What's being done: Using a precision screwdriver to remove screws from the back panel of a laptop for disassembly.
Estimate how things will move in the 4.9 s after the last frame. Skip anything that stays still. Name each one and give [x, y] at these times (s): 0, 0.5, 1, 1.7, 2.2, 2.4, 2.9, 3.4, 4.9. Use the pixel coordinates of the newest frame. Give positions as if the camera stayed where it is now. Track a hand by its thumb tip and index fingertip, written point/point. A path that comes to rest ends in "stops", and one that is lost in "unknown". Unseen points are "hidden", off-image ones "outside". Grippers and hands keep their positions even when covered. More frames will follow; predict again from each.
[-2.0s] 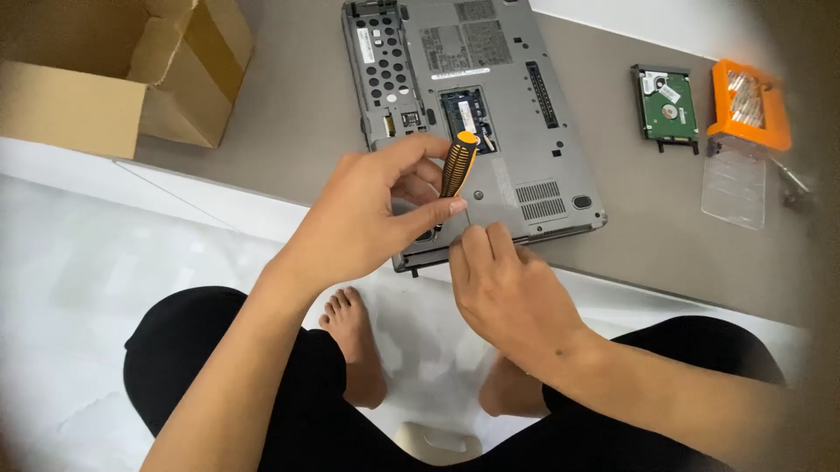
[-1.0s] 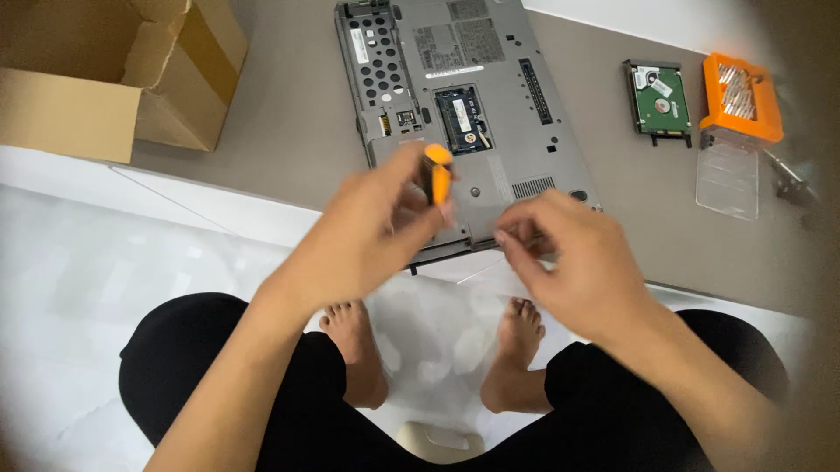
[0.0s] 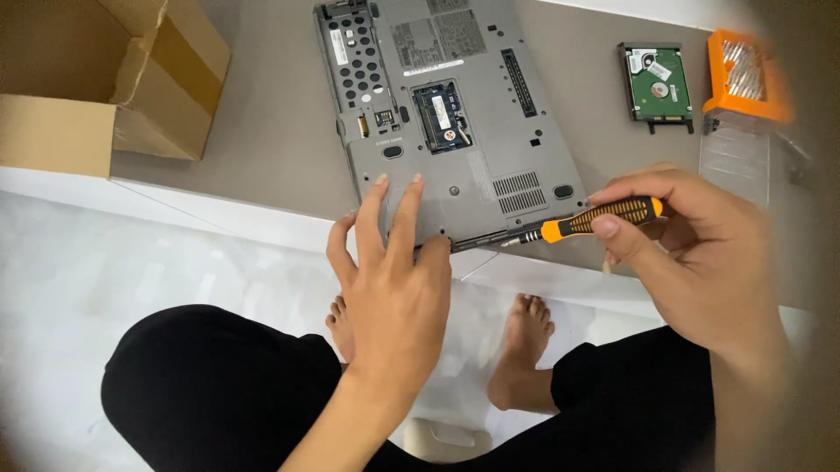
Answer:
orange and black screwdriver: [588, 222] [596, 223] [595, 225] [606, 233] [612, 229] [615, 229] [612, 233] [597, 226] [365, 247]
left hand: [405, 244]/[426, 277] [437, 244]/[441, 249] [417, 247]/[429, 266] [432, 232]/[439, 248] [440, 234]/[442, 251] [436, 233]/[441, 251] [421, 225]/[434, 251] [415, 233]/[430, 234] [375, 259]/[367, 179]
right hand: [597, 220]/[596, 201] [608, 219]/[603, 204] [607, 223]/[603, 205] [620, 229]/[616, 214] [625, 228]/[624, 212] [628, 227]/[627, 211] [623, 231]/[623, 215] [605, 229]/[612, 202] [358, 266]/[323, 255]

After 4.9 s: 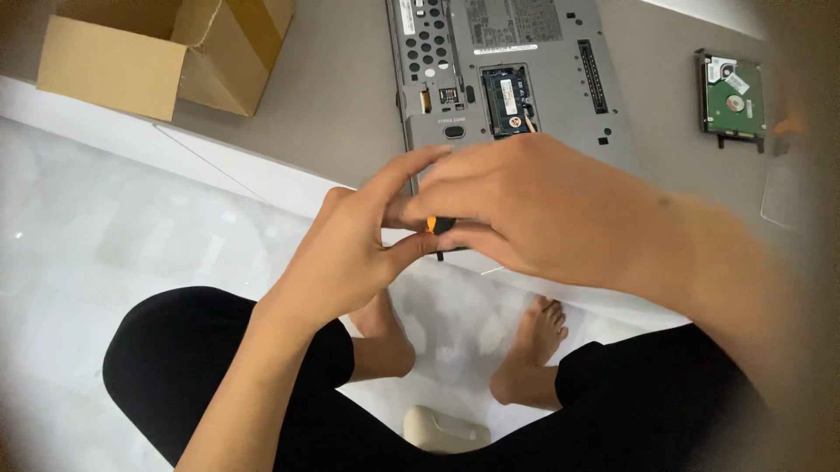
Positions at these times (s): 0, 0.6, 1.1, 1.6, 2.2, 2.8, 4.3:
left hand: [441, 240]/[447, 155] [438, 239]/[442, 147] [454, 253]/[441, 148] [446, 247]/[439, 159] [465, 266]/[455, 166] [428, 243]/[442, 153] [445, 250]/[449, 155]
right hand: [433, 244]/[397, 228] [422, 262]/[437, 217] [404, 272]/[474, 215] [423, 242]/[484, 193] [516, 241]/[513, 265] [447, 271]/[400, 228] [520, 203]/[470, 238]

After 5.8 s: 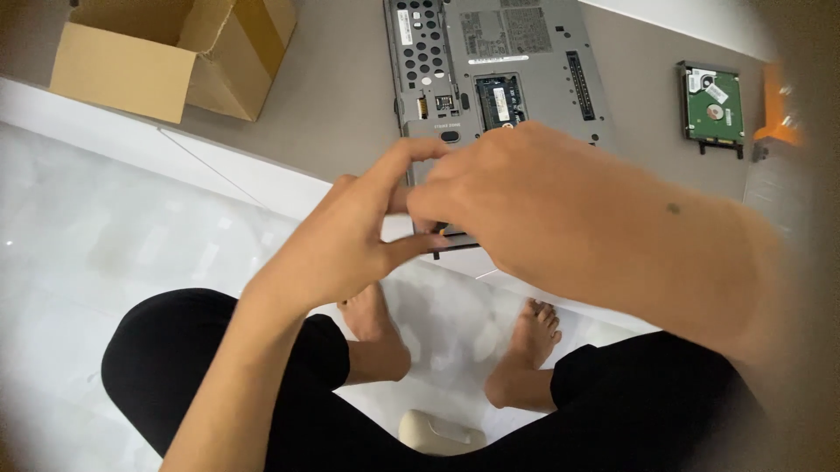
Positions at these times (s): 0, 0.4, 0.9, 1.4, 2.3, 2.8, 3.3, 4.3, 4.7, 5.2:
orange and black screwdriver: [441, 228] [434, 224] [425, 206] [434, 228] [430, 231] [437, 210] [430, 203] [361, 228] [382, 253] [389, 253]
left hand: [440, 246]/[454, 163] [441, 239]/[445, 167] [455, 241]/[432, 166] [454, 244]/[450, 147] [454, 244]/[448, 161] [433, 240]/[438, 160] [456, 231]/[445, 171] [387, 226]/[380, 227] [428, 259]/[390, 259] [442, 254]/[402, 263]
right hand: [511, 212]/[464, 244] [493, 204]/[468, 232] [488, 195]/[476, 223] [496, 201]/[502, 245] [487, 221]/[488, 254] [428, 212]/[483, 213] [479, 208]/[432, 150] [440, 245]/[440, 245] [448, 244]/[453, 217] [447, 235]/[454, 244]

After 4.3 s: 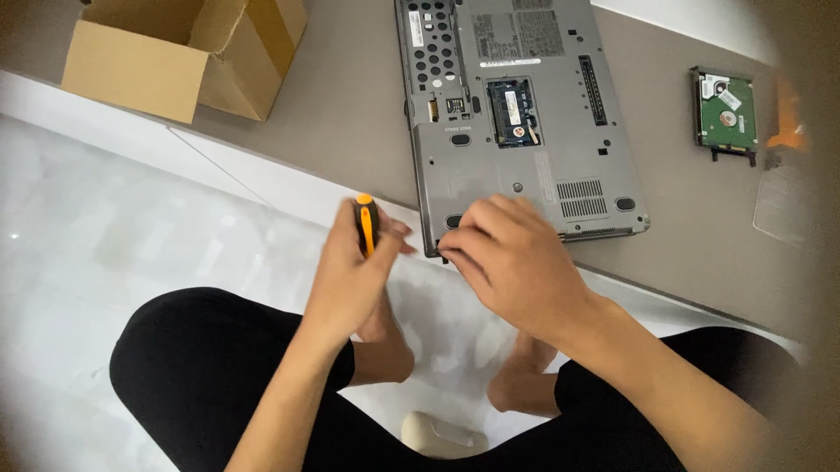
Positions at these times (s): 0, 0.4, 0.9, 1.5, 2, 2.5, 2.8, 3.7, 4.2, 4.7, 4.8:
orange and black screwdriver: [367, 229] [389, 255] [396, 255] [389, 263] [385, 220] [390, 216] [398, 211] [552, 231] [699, 130] [692, 144] [689, 147]
gray laptop: [517, 111] [517, 111] [511, 112] [509, 118] [536, 103] [528, 100] [517, 87] [532, 77] [522, 100] stops
left hand: [394, 228]/[387, 229] [435, 262]/[397, 261] [449, 256]/[408, 265] [447, 264]/[400, 261] [447, 223]/[400, 226] [437, 221]/[406, 225] [448, 221]/[409, 224] [596, 233]/[556, 238] [707, 154]/[706, 139] [671, 169]/[695, 149] [660, 168]/[685, 152]
right hand: [448, 247]/[448, 247] [456, 247]/[461, 220] [455, 238]/[462, 248] [450, 253]/[477, 253] [455, 235]/[484, 238] [455, 238]/[496, 207] [527, 248]/[626, 158] [647, 172]/[656, 121] [710, 105]/[713, 99] [696, 121]/[715, 117] [697, 123]/[713, 117]

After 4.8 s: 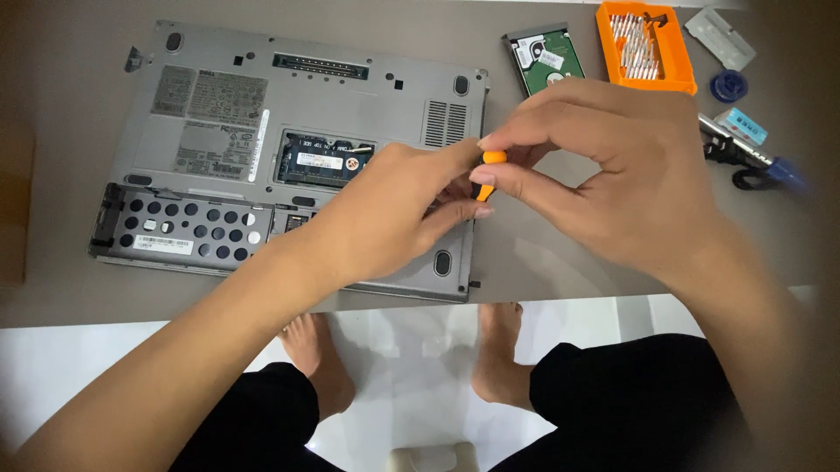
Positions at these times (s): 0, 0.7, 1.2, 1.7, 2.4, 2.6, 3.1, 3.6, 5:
left hand: [475, 204]/[494, 175] [482, 211]/[496, 176] [484, 209]/[482, 197] [488, 207]/[475, 192] [492, 212]/[470, 188] [484, 201]/[475, 189] [483, 204]/[473, 193] [484, 209]/[466, 201] [493, 218]/[504, 134]
right hand: [474, 162]/[488, 150] [477, 164]/[491, 154] [492, 171]/[485, 170] [482, 164]/[487, 155] [480, 160]/[483, 154] [483, 165]/[489, 154] [484, 171]/[490, 158] [477, 189]/[488, 190] [507, 190]/[468, 173]

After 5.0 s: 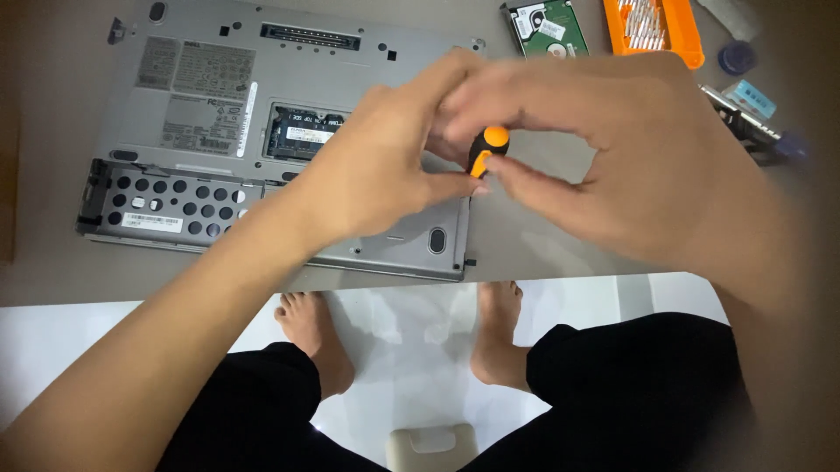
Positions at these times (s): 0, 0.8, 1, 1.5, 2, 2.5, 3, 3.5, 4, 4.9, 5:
orange and black screwdriver: [486, 155] [482, 162] [485, 155] [477, 160] [476, 154] [479, 161] [476, 152] [484, 165] [466, 152] stops
left hand: [485, 192]/[495, 101] [459, 192]/[499, 86] [484, 200]/[488, 94] [473, 200]/[495, 91] [486, 193]/[486, 93] [463, 188]/[507, 77] [492, 198]/[481, 96] [458, 190]/[504, 93] [494, 205]/[487, 91] [469, 194]/[494, 107] [472, 195]/[494, 106]
right hand: [498, 159]/[457, 140] [512, 163]/[455, 150] [470, 143]/[490, 132] [502, 173]/[461, 141] [452, 189]/[464, 135] [501, 167]/[451, 143] [464, 150]/[480, 126] [494, 178]/[453, 144] [466, 164]/[477, 127] [479, 165]/[459, 141] [480, 164]/[457, 133]

